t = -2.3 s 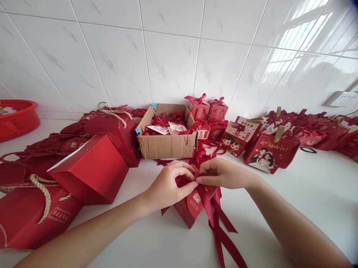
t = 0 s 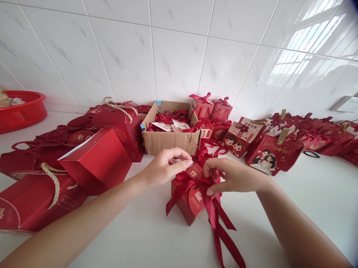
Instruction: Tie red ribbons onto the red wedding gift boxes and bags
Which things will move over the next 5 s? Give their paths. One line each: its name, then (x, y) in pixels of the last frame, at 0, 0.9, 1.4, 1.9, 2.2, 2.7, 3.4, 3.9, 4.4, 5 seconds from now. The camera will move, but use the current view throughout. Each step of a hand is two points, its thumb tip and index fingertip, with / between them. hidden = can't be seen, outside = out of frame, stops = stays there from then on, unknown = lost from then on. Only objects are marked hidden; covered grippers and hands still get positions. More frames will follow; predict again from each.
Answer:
left hand: (193, 161)/(192, 166) (198, 186)/(198, 181) (197, 184)/(198, 186) (198, 184)/(198, 185) (198, 185)/(197, 185) (198, 187)/(199, 186) (197, 185)/(197, 186) (197, 185)/(197, 186) (197, 185)/(197, 186) (190, 156)/(182, 163)
right hand: (208, 195)/(211, 181) (206, 179)/(199, 181) (207, 181)/(200, 179) (209, 182)/(201, 185) (209, 184)/(211, 186) (203, 193)/(212, 189) (206, 182)/(221, 183) (204, 173)/(224, 175) (210, 179)/(219, 180) (213, 171)/(222, 177)

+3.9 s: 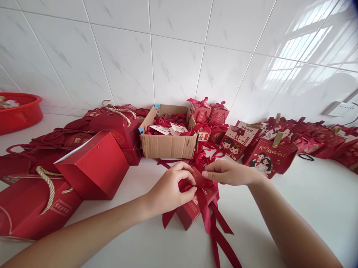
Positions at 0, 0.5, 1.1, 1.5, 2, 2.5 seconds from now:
small red gift box with ribbon bow: (194, 201) (194, 201) (192, 198) (192, 196) (190, 195) (190, 199)
left hand: (194, 189)/(194, 189) (194, 189)/(194, 189) (188, 159)/(180, 166) (187, 174)/(180, 178) (186, 158)/(183, 175) (178, 184)/(166, 190)
right hand: (201, 176)/(221, 178) (208, 182)/(216, 183) (210, 174)/(219, 180) (204, 181)/(221, 181) (211, 190)/(195, 164) (212, 209)/(185, 174)

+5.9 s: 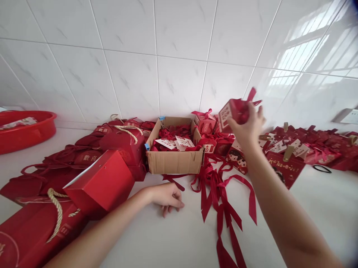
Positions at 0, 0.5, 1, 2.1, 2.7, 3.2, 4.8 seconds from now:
small red gift box with ribbon bow: (235, 115) (205, 128) (205, 130) (217, 130) stops
plain red paper gift bag: (103, 183) (103, 183) (103, 183) (110, 191) (232, 165) (211, 177) (249, 173)
white card with wedding couple picture: (185, 142) (185, 142) (185, 142) (185, 142) hidden hidden (184, 127)
left hand: (186, 210)/(177, 211) (185, 210)/(177, 211) (186, 213)/(176, 212) (110, 187)/(82, 162) (216, 162)/(181, 111) (200, 160)/(195, 159) (178, 127)/(182, 124)
right hand: (228, 119)/(247, 103) (202, 135)/(219, 123) (204, 134)/(221, 124) (233, 175)/(231, 168) (262, 169)/(312, 114) (228, 166)/(242, 160) (283, 137)/(271, 135)

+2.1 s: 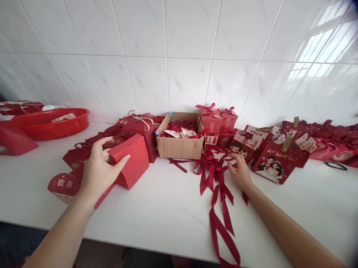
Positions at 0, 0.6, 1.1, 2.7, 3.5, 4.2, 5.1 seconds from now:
plain red paper gift bag: (130, 160) (205, 134) (201, 149) (229, 147) (212, 163) (219, 157) (207, 158)
white card with wedding couple picture: (189, 132) hidden hidden (187, 117) (156, 108) (208, 139) (212, 146)
left hand: (130, 155)/(113, 137) (192, 126)/(171, 96) (188, 132)/(186, 132) (180, 116)/(184, 114) (150, 105)/(155, 103) (212, 151)/(211, 146) (206, 124)/(205, 123)
right hand: (230, 161)/(229, 156) (221, 131)/(247, 94) (209, 137)/(218, 132) (247, 115)/(244, 116) (222, 131)/(221, 132) (220, 130)/(222, 127) (231, 131)/(222, 126)

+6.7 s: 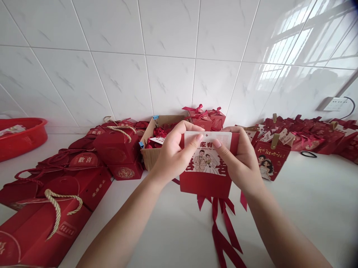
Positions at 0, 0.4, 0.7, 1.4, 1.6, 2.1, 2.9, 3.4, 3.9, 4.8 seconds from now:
plain red paper gift bag: (207, 168) (204, 169) (230, 153) (220, 181) (205, 197) (202, 220) (203, 216) (202, 216) (208, 193) (203, 193)
white card with wedding couple picture: (208, 154) (205, 154) (233, 139) (208, 164) (191, 183) (186, 201) (186, 199) (186, 198) (200, 179) (196, 184)
open cardboard box of ribbons and cards: (157, 144) (157, 144) (157, 144) (168, 144) (166, 141) (167, 141) (165, 142) (162, 132) stops
dark red ribbon piece: hidden hidden hidden hidden hidden hidden hidden (169, 137) (171, 136) (195, 135)
left hand: (204, 134)/(202, 135) (203, 135)/(200, 135) (170, 119)/(167, 114) (167, 155)/(172, 158) (168, 160)/(171, 163) (159, 163)/(160, 159) (169, 151)/(170, 147) (164, 137)/(166, 137) (173, 128)/(175, 127) (192, 133)/(201, 132)
right hand: (216, 141)/(221, 137) (205, 143)/(214, 137) (233, 130)/(247, 127) (206, 158)/(206, 130) (185, 174)/(183, 145) (178, 192)/(178, 165) (181, 190)/(178, 163) (182, 188)/(176, 163) (194, 167)/(191, 137) (201, 179)/(195, 141)

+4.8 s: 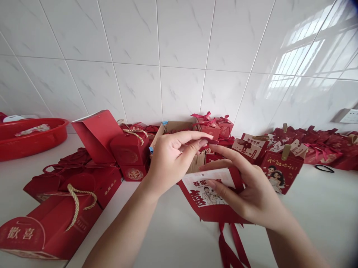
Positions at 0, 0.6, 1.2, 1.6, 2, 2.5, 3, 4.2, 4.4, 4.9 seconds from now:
plain red paper gift bag: (216, 197) (212, 194) (213, 190) (211, 190) (209, 192) (219, 191) (226, 191) (218, 184) stops
white card with wedding couple picture: (209, 188) (202, 183) (202, 179) (201, 180) (200, 181) (210, 179) (221, 174) (220, 165) stops
dark red ribbon piece: (209, 141) (204, 138) (202, 136) (203, 135) (203, 137) (209, 138) (200, 146) (200, 127) (204, 130) (212, 142)
left hand: (206, 139)/(214, 139) (202, 136)/(207, 133) (205, 134)/(206, 135) (204, 133)/(204, 135) (207, 133)/(207, 135) (208, 135)/(212, 136) (208, 148)/(215, 146) (203, 130)/(198, 133) (207, 132)/(203, 133) (216, 143)/(217, 142)
right hand: (213, 183)/(209, 147) (208, 178)/(201, 143) (210, 173)/(203, 138) (208, 173)/(201, 142) (209, 174)/(203, 142) (216, 174)/(215, 138) (222, 165)/(227, 157) (224, 153)/(234, 148) (224, 153)/(235, 150) (220, 156)/(233, 153)

